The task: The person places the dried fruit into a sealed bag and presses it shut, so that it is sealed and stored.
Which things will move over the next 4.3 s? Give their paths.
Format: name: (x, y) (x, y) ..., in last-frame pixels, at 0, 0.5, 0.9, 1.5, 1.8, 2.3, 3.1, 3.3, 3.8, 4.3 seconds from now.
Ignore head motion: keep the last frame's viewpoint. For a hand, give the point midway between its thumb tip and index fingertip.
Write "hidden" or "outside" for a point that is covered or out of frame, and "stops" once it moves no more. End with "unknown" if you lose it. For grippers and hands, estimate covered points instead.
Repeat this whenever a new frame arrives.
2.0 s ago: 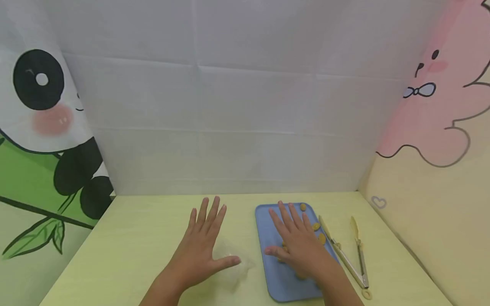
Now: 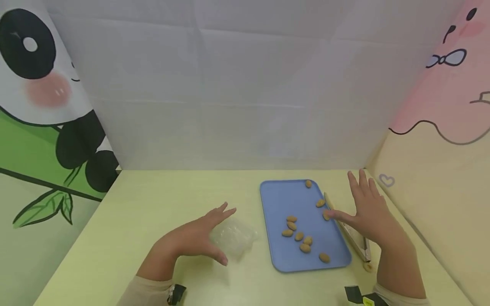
clear plastic bag: (236, 239) (236, 239) (230, 233) (225, 235) (225, 234) (224, 241) (229, 232) (230, 231) (231, 233) (233, 234)
yellow-tipped metal tongs: (352, 235) (352, 235) (352, 235) (352, 235) (352, 229) (352, 228) (355, 211) (356, 211) (358, 195) (342, 206)
left hand: (225, 231) (223, 229) (221, 221) (224, 224) (223, 223) (219, 239) (223, 228) (225, 228) (227, 230) (230, 232)
right hand: (333, 191) (343, 201) (344, 207) (349, 222) (347, 224) (346, 228) (358, 215) (359, 213) (358, 203) (340, 218)

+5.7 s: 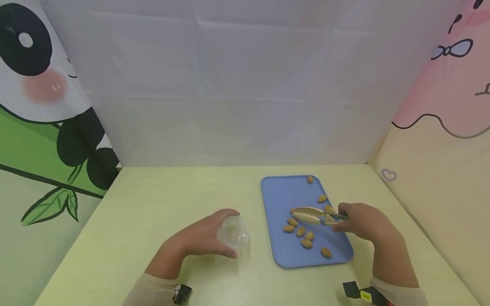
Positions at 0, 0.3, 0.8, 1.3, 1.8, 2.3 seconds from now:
yellow-tipped metal tongs: (325, 218) (326, 213) (322, 202) (314, 197) (304, 201) (294, 214)
brown almond: (294, 212) (295, 205) (287, 188) (275, 179) (259, 185) (245, 203)
right hand: (328, 225) (329, 222) (325, 213) (318, 210) (310, 214) (299, 223)

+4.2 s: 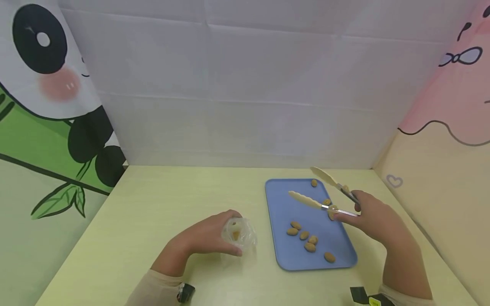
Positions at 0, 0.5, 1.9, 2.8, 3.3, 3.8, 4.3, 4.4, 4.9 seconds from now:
yellow-tipped metal tongs: (336, 198) (346, 203) (349, 213) (343, 207) (340, 204) (335, 204) (326, 205) (322, 206) (304, 212)
brown almond: (327, 202) (327, 202) (325, 203) (314, 193) (309, 190) (302, 187) (289, 188) (285, 190) (264, 199)
right hand: (335, 211) (347, 215) (350, 224) (343, 218) (340, 216) (335, 216) (327, 217) (325, 218) (310, 226)

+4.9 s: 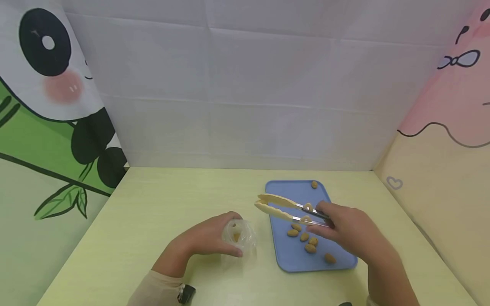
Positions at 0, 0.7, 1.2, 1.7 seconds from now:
yellow-tipped metal tongs: (303, 213) (288, 224) (297, 214) (317, 200)
brown almond: (263, 201) (243, 225) (240, 233) (240, 233)
right hand: (309, 227) (294, 235) (302, 227) (317, 215)

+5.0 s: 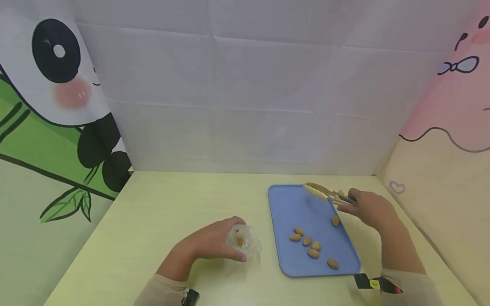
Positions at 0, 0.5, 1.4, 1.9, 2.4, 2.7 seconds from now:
yellow-tipped metal tongs: (335, 196) (330, 197) (309, 220) (292, 231) (290, 225) (298, 220)
brown almond: (309, 185) (300, 184) (269, 207) (250, 222) hidden hidden
right hand: (338, 207) (333, 211) (314, 233) (296, 241) (290, 234) (298, 231)

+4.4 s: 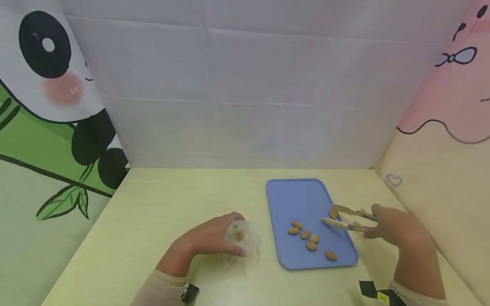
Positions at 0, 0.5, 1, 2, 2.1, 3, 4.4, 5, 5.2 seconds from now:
yellow-tipped metal tongs: (358, 219) (359, 222) (356, 216) (317, 208) (313, 210) (301, 215) (337, 216) (333, 222) (332, 224)
brown almond: (334, 213) (332, 215) (327, 207) (270, 190) (266, 193) hidden hidden hidden hidden
right hand: (360, 229) (364, 231) (359, 226) (322, 221) (318, 223) (306, 230) (339, 229) (335, 231) (335, 232)

